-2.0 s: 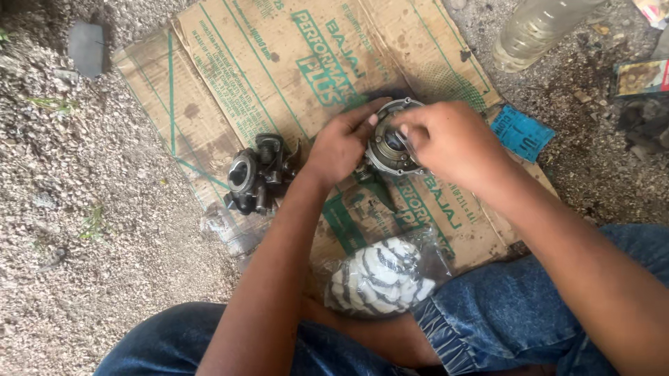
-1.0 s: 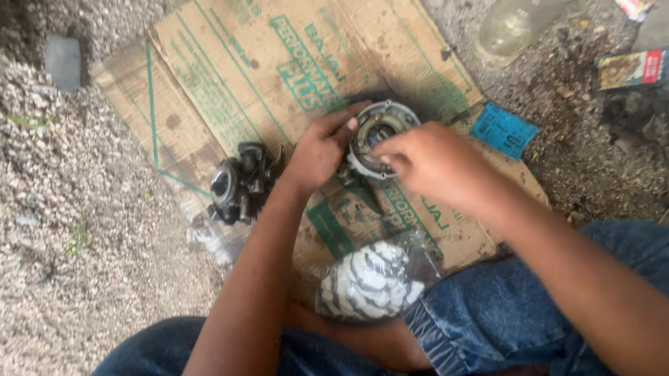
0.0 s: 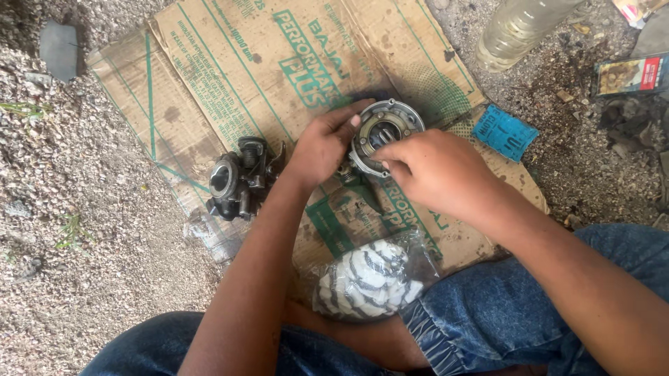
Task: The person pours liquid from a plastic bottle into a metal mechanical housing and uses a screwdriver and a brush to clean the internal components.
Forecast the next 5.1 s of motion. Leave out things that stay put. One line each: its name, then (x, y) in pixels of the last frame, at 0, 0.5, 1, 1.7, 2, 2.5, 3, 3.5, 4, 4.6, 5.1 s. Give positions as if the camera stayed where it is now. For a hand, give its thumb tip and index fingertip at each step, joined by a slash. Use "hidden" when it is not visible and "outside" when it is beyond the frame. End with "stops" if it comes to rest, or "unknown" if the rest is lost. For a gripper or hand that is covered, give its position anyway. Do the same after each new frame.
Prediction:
clear plastic bottle with green cap: (525, 24) (525, 24) (525, 24) (525, 24) (525, 24) (525, 24) (525, 24) (525, 24) (489, 141) (512, 210) (516, 214)
yellow-handled screwdriver: hidden hidden hidden hidden hidden hidden (459, 133) (472, 198) (472, 198) hidden hidden
left hand: (360, 119)/(372, 106) (359, 119)/(372, 106) (358, 117)/(370, 106) (359, 119)/(372, 104) (358, 117)/(370, 103) (358, 119)/(369, 106) (360, 124)/(369, 108) (364, 122)/(372, 107) (353, 129)/(360, 98) stops
right hand: (390, 165)/(375, 162) (392, 166)/(378, 163) (396, 169)/(385, 168) (384, 162)/(378, 159) (395, 167)/(386, 169) (399, 173)/(389, 175) (476, 145)/(464, 134) (517, 65)/outside (498, 133)/(469, 62) (469, 206)/(465, 143) (472, 209)/(462, 150)

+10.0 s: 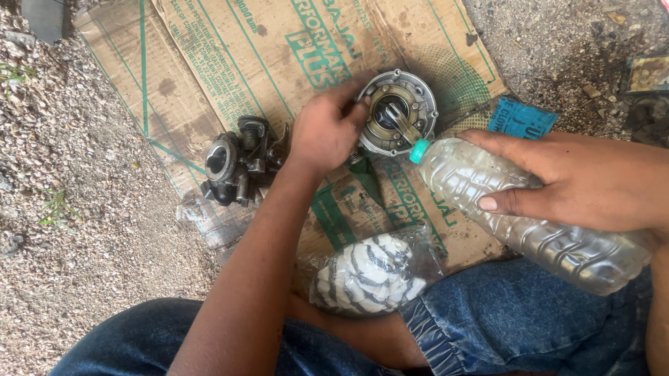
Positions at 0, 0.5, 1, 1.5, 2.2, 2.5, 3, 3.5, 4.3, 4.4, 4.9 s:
left hand: (365, 103)/(369, 74) (365, 103)/(369, 74) (364, 105)/(369, 76) (366, 104)/(368, 75) (366, 105)/(370, 74) (365, 105)/(370, 74) (366, 105)/(370, 74) (366, 104)/(370, 73) (417, 132)/(389, 149) (461, 156)/(433, 193) (469, 176)/(499, 211)
right hand: (484, 205)/(474, 139) (486, 205)/(474, 141) (490, 205)/(477, 142) (487, 202)/(471, 141) (485, 203)/(473, 141) (486, 202)/(474, 139) (486, 201)/(474, 140) (487, 198)/(474, 140) (477, 193)/(457, 129) (505, 192)/(497, 140) (496, 196)/(483, 139)

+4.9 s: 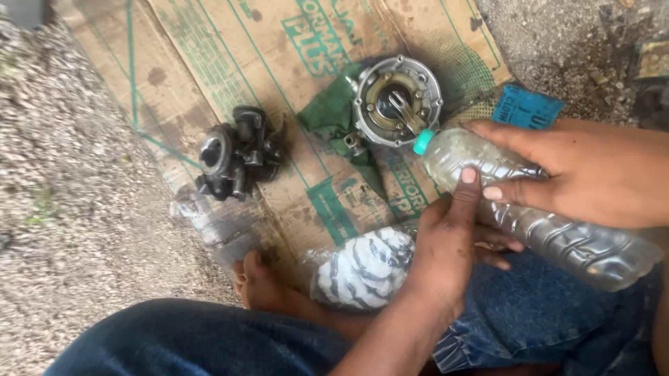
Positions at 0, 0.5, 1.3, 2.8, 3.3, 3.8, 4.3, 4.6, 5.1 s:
clear plastic bottle with green cap: (533, 207) (529, 207) (527, 210) (465, 223) stops
left hand: (466, 171)/(497, 206) (463, 169)/(494, 205) (467, 165)/(482, 191) (430, 173)/(437, 194) stops
right hand: (494, 190)/(480, 132) (492, 191)/(479, 129) (500, 191)/(499, 120) (454, 190)/(439, 166) (454, 189)/(440, 165) (454, 189)/(441, 165) (456, 190)/(439, 166) stops

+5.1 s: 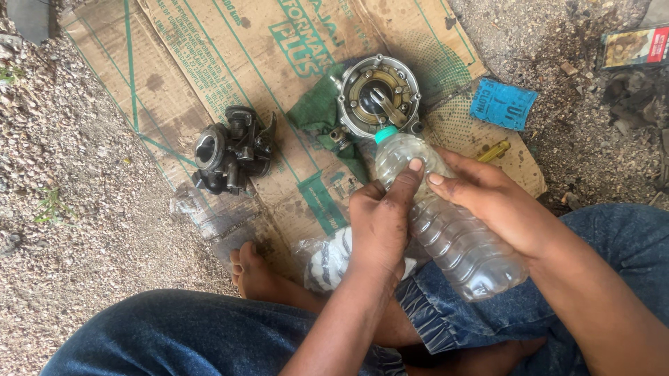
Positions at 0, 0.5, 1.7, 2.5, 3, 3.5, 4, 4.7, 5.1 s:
round metal mechanical housing: (378, 96) (378, 96) (378, 96) (380, 100) (366, 16) (405, 64) (403, 87) (392, 81) (391, 85)
clear plastic bottle with green cap: (448, 213) (449, 213) (446, 214) outside outside outside stops
left hand: (416, 165)/(425, 183) (415, 165)/(426, 179) (413, 166)/(424, 177) (351, 98)/(337, 104) (302, 30)/(298, 52) (343, 63)/(334, 77) (360, 78)/(346, 78) (347, 66)/(341, 70) (344, 65)/(343, 78)
right hand: (440, 182)/(423, 160) (442, 182)/(428, 159) (442, 184)/(429, 160) outside outside (487, 59)/(507, 16) (449, 79)/(438, 36) (433, 77)/(431, 27) (431, 77)/(426, 35)

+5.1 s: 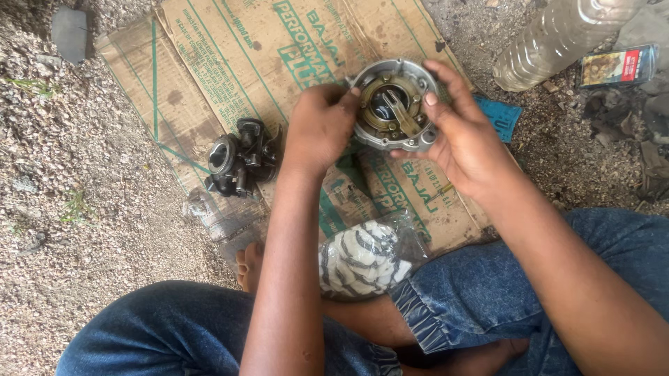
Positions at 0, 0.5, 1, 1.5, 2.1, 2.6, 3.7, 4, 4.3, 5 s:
round metal mechanical housing: (394, 103) (389, 93) (404, 88) (405, 87) (410, 92) (401, 85) (388, 86) (387, 90) (385, 89) (383, 103)
left hand: (354, 87)/(352, 99) (348, 79)/(353, 84) (308, 60)/(318, 68) (293, 67)/(307, 65) (348, 63)/(368, 91) (354, 79)/(371, 79) (337, 80)/(348, 75) (329, 90)/(350, 99) (329, 82)/(349, 76) (329, 90)/(335, 95)
right hand: (428, 97)/(423, 63) (430, 99)/(433, 48) (437, 96)/(435, 53) (441, 96)/(439, 45) (456, 78)/(434, 63) (444, 91)/(440, 47) (470, 71)/(429, 51) (474, 70)/(431, 53) (465, 76)/(429, 54) (444, 87)/(418, 74)

